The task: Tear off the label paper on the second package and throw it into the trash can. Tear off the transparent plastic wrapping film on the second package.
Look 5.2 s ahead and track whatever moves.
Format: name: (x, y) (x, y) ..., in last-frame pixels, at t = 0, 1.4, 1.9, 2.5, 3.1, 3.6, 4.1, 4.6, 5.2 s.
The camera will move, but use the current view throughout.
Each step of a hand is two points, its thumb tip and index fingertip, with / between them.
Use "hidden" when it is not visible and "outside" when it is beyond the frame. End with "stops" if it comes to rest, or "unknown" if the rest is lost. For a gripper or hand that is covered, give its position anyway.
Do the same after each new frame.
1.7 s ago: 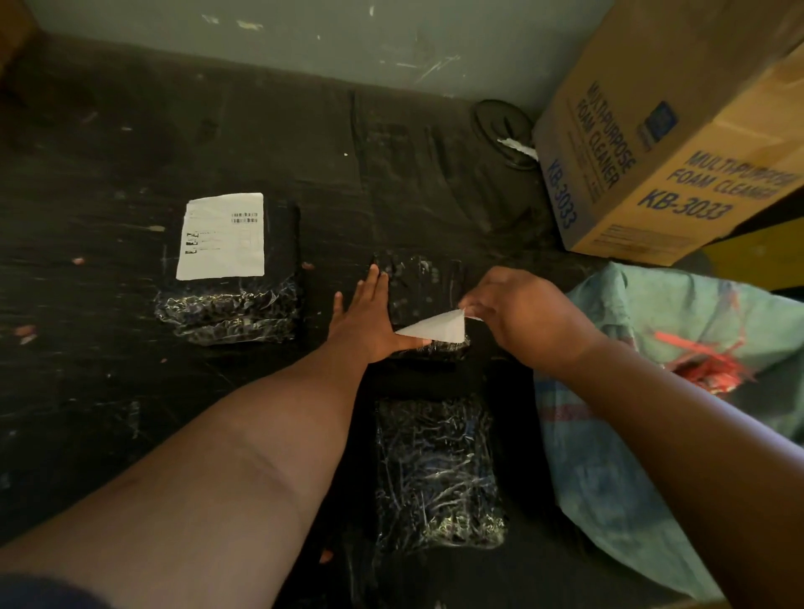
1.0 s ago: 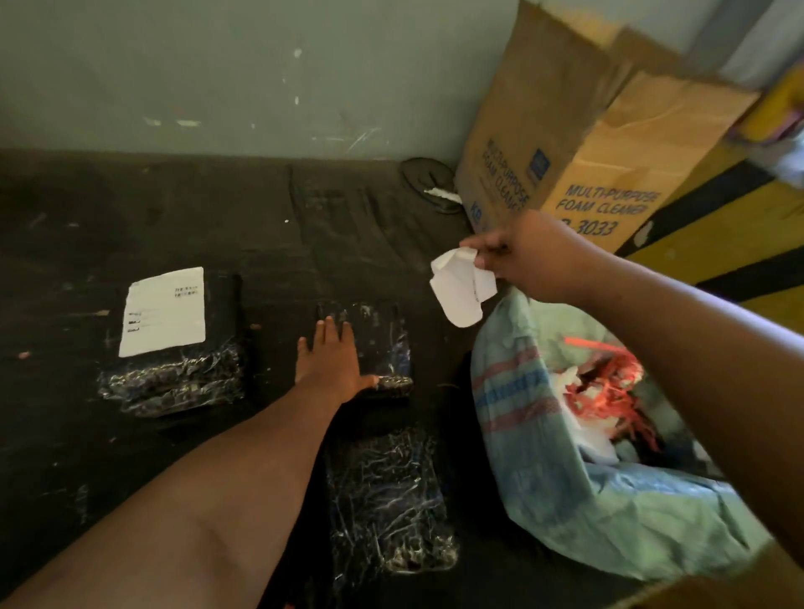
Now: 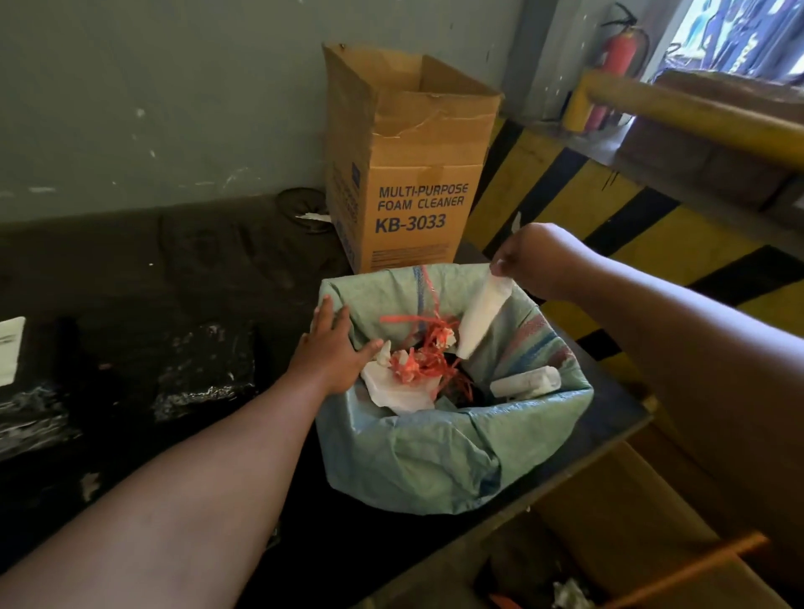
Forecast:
white paper label: (484, 313) (489, 326) (490, 313) (481, 370) stops
left hand: (381, 339)/(342, 302) (380, 342)/(345, 307) (379, 343)/(344, 308) (375, 333)/(339, 299) (188, 365)/(150, 346) (210, 355)/(177, 329) stops
right hand: (499, 265)/(494, 266) (514, 287)/(508, 293) (514, 285)/(496, 279) (442, 275)/(443, 264) (216, 323)/(221, 322) (204, 318)/(206, 324) stops

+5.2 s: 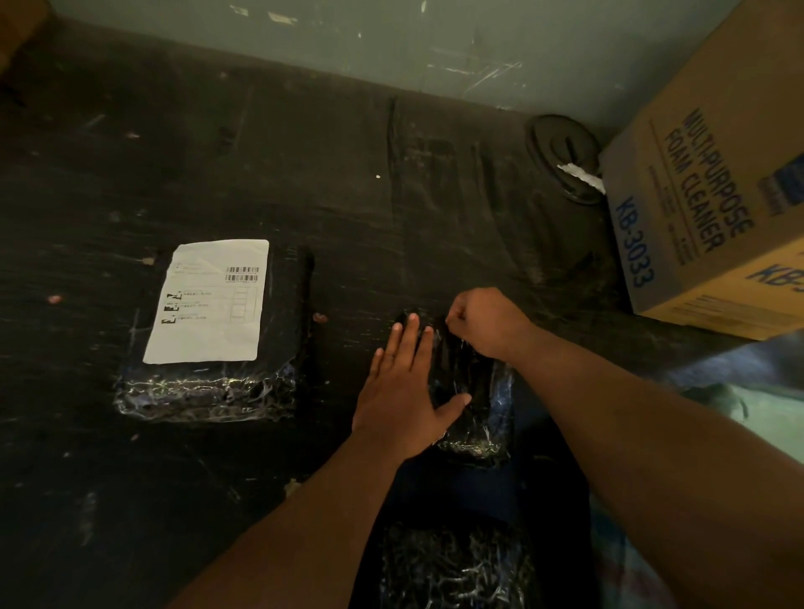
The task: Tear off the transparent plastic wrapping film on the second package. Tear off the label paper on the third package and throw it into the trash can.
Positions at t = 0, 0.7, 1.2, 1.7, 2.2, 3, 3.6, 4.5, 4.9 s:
black plastic-wrapped package with dotted top: (459, 385) (459, 385) (459, 385) (459, 385) (459, 385) (434, 390) (475, 579) outside outside
left hand: (467, 388)/(425, 319) (467, 389)/(425, 319) (468, 389)/(425, 319) (466, 390)/(425, 320) (466, 391)/(425, 321) (351, 534)/(325, 456) outside/(319, 549) outside/(308, 602) (212, 577)/(158, 475)
right hand: (453, 317)/(457, 325) (458, 321)/(458, 328) (465, 308)/(459, 318) (455, 319)/(451, 328) (486, 286)/(490, 316) (472, 382)/(506, 352) (559, 602)/(576, 527) outside/(566, 579) (342, 579)/(367, 474)

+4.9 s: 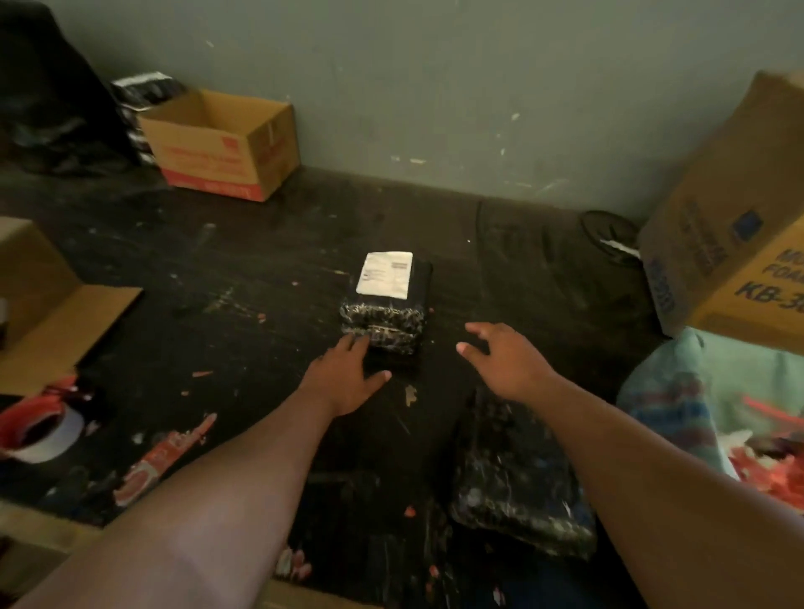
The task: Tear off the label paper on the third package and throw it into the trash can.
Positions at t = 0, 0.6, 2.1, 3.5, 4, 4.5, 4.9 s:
white shipping label with barcodes: (384, 274) (384, 274) (384, 274) (376, 262) (394, 209) (513, 269) outside
left hand: (389, 370)/(366, 330) (387, 288)/(358, 256) (394, 301)/(365, 263) (391, 305)/(369, 265) (391, 314)/(359, 270) (417, 312)/(402, 278) (664, 394)/(634, 343)
right hand: (457, 344)/(467, 323) (393, 267)/(403, 258) (398, 255)/(398, 259) (395, 237)/(392, 239) (428, 188)/(419, 186) (553, 247)/(539, 252) outside

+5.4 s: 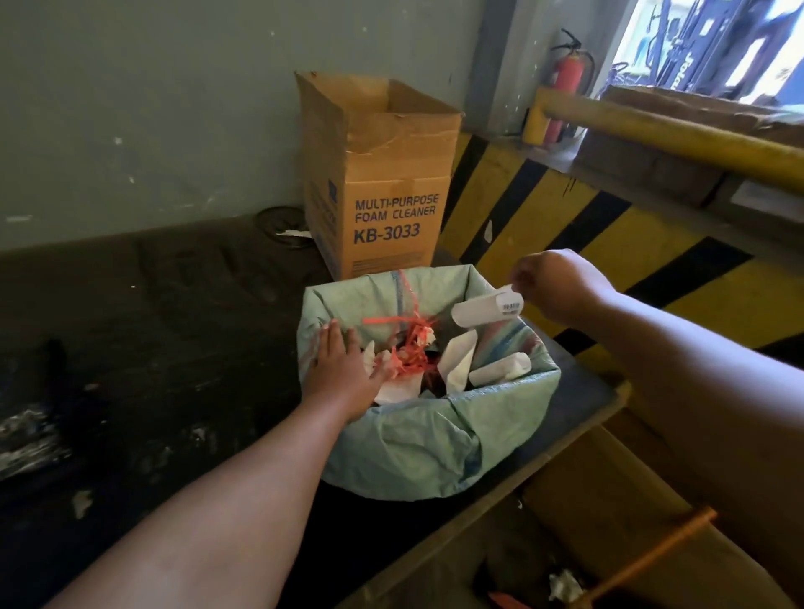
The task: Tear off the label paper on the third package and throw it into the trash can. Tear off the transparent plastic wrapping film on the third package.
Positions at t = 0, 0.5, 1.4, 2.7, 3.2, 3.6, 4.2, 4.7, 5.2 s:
white shipping label with barcodes: (487, 308) (498, 312) (474, 374) hidden hidden hidden hidden hidden hidden
left hand: (390, 353)/(346, 321) (388, 356)/(350, 325) (306, 342)/(273, 303) outside outside stops
right hand: (517, 281)/(508, 279) (505, 277)/(497, 277) (341, 311)/(352, 284) outside outside stops

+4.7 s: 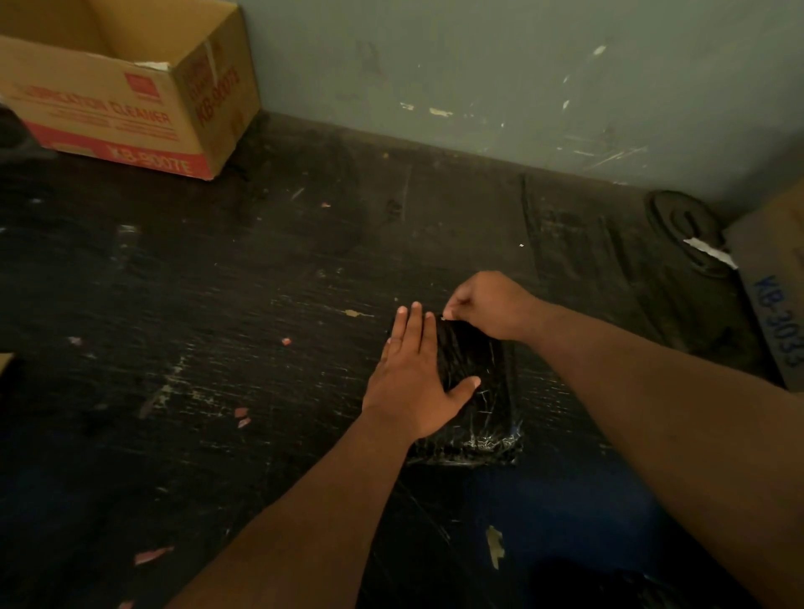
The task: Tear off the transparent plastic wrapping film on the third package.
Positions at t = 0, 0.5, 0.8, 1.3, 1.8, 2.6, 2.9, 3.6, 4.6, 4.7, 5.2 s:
left hand: (477, 372)/(425, 305) (475, 372)/(425, 305) (476, 371)/(425, 306) (476, 371)/(425, 305) (475, 374)/(425, 307) (475, 374)/(425, 308) (477, 374)/(427, 308) outside outside outside outside
right hand: (448, 313)/(446, 318) (447, 310)/(445, 314) (441, 312)/(442, 318) (444, 309)/(448, 318) (443, 313)/(444, 319) (449, 290)/(451, 309) (483, 297)/(484, 314) outside outside outside outside

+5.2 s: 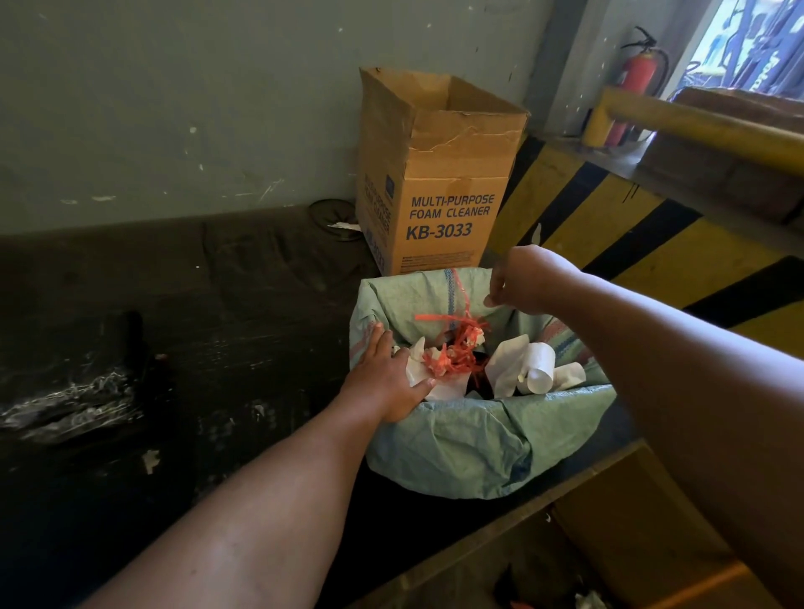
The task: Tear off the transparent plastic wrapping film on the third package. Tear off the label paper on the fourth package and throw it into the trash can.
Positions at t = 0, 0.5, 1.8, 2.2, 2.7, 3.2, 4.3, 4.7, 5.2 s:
black plastic-wrapped package: (72, 370) (72, 370) (72, 365) (65, 368) (77, 516) (89, 553) (98, 517) stops
left hand: (433, 375)/(404, 339) (433, 375)/(405, 341) (36, 533)/outside (36, 533)/(1, 497) outside outside (95, 409)/(36, 371) (92, 403)/(40, 374) (97, 408)/(42, 373)
right hand: (491, 298)/(498, 292) (490, 291)/(496, 302) (66, 352)/(112, 322) (66, 350)/(97, 318) (83, 500)/(116, 455) (90, 542)/(130, 490) (81, 350)/(96, 336) (86, 351)/(94, 342) (90, 346)/(95, 343)

